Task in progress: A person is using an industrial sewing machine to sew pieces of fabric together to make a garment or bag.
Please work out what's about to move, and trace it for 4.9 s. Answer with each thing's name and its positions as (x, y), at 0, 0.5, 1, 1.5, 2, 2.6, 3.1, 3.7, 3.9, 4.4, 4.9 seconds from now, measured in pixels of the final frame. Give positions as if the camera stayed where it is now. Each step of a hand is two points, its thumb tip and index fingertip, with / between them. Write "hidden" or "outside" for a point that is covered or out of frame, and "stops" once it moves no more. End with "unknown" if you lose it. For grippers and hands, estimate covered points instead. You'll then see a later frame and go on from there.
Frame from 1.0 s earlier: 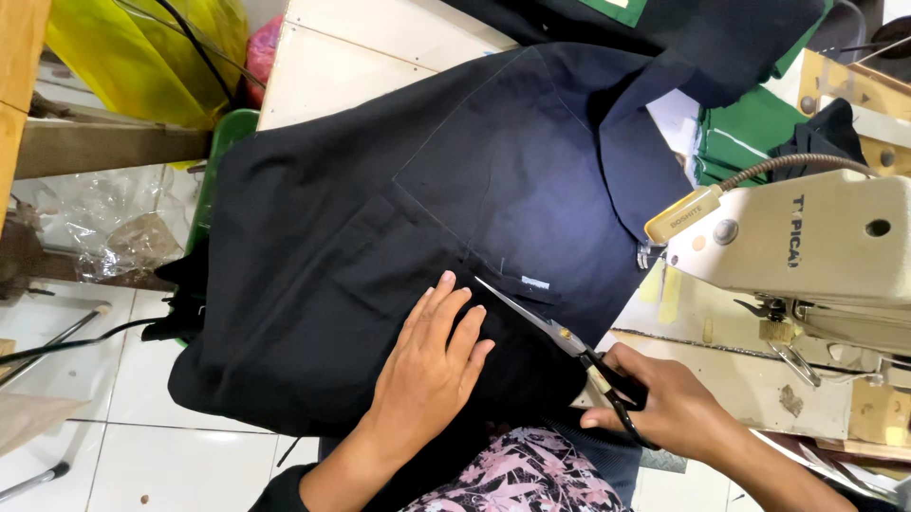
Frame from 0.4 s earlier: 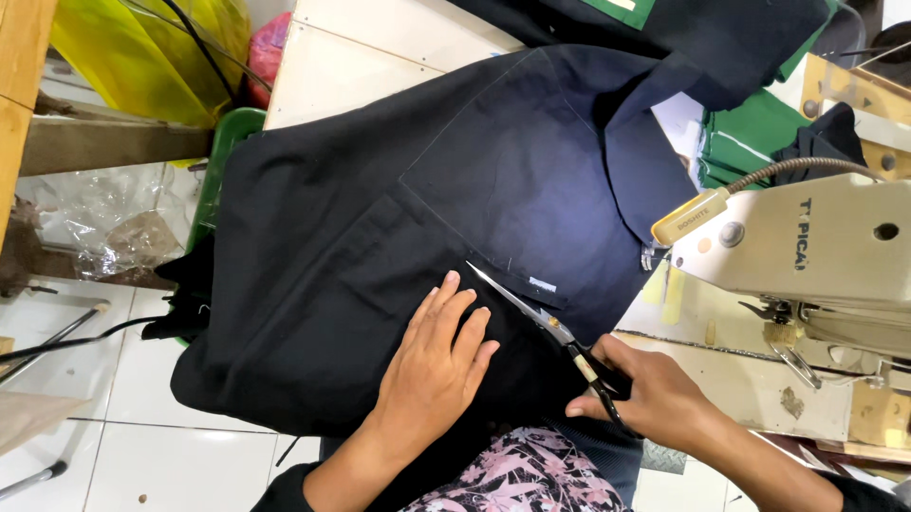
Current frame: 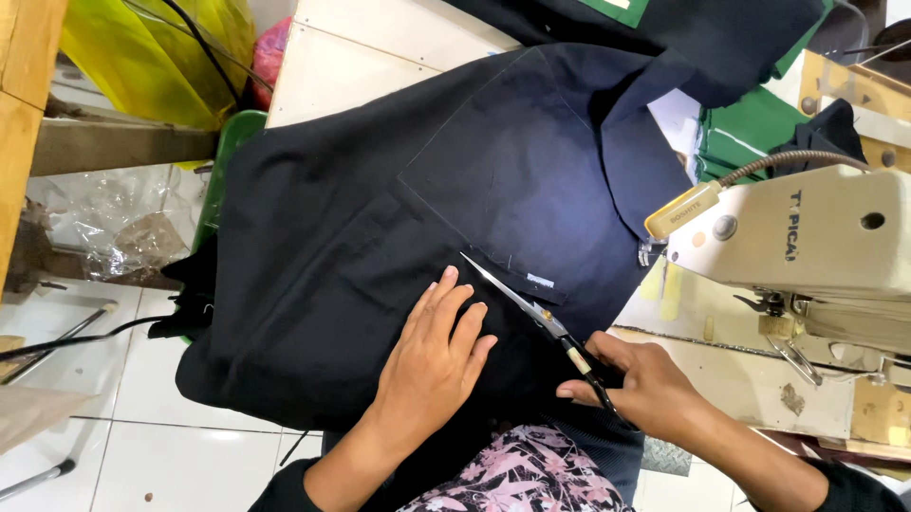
black-handled tailor's scissors: (559, 333) (624, 340) (661, 397) (614, 417) (577, 385) (628, 391) (635, 463) (629, 421) (630, 419) (621, 420) (604, 387)
dark navy fabric bag: (431, 239) (431, 239) (431, 239) (431, 239) (439, 200) (449, 191) (425, 195) stops
dark fabric strip with white label: (531, 282) (531, 282) (374, 220) hidden hidden hidden hidden hidden hidden hidden hidden
left hand: (489, 333)/(481, 310) (480, 299)/(491, 258) (354, 221)/(349, 213) (246, 490)/(209, 458) (541, 302)/(546, 223) (572, 167)/(587, 148) (513, 260)/(535, 218) (434, 343)/(452, 324) (473, 345)/(481, 346) (501, 340)/(509, 350) (501, 345)/(508, 358)
right hand: (559, 390)/(607, 378) (618, 408)/(646, 401) (649, 462)/(666, 451) (613, 480)/(637, 472) (565, 444)/(585, 437) (627, 457)/(638, 438) outside/(655, 507) (684, 483)/(647, 466) (693, 482)/(649, 465) (682, 486)/(648, 464) (668, 448)/(637, 425)

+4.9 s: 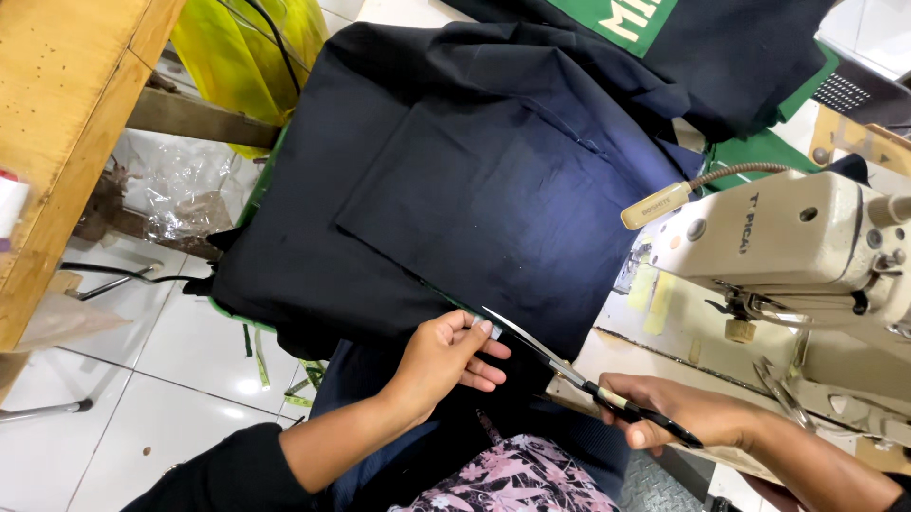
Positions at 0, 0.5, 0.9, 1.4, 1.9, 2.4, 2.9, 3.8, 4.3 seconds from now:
black-handled tailor's scissors: (581, 380) (575, 373) (574, 372) (561, 360) (550, 351) (541, 346) (536, 341) (635, 411) (655, 456)
green-edged fabric strip with white label: (487, 326) (486, 327) (484, 327) (484, 329) (488, 329) (488, 329) (488, 328) (437, 432) (416, 300)
left hand: (489, 323)/(494, 339) (488, 326)/(496, 340) (487, 326)/(494, 342) (489, 327)/(496, 343) (492, 327)/(499, 345) (493, 329)/(500, 346) (494, 328)/(498, 349) (430, 423)/(448, 423) (408, 285)/(416, 287)
right hand: (628, 437)/(610, 426) (606, 429)/(618, 417) (598, 428)/(625, 414) (584, 408)/(620, 396) (572, 401)/(598, 389) (564, 393)/(590, 385) (551, 384)/(579, 379) (673, 479)/(678, 448) outside

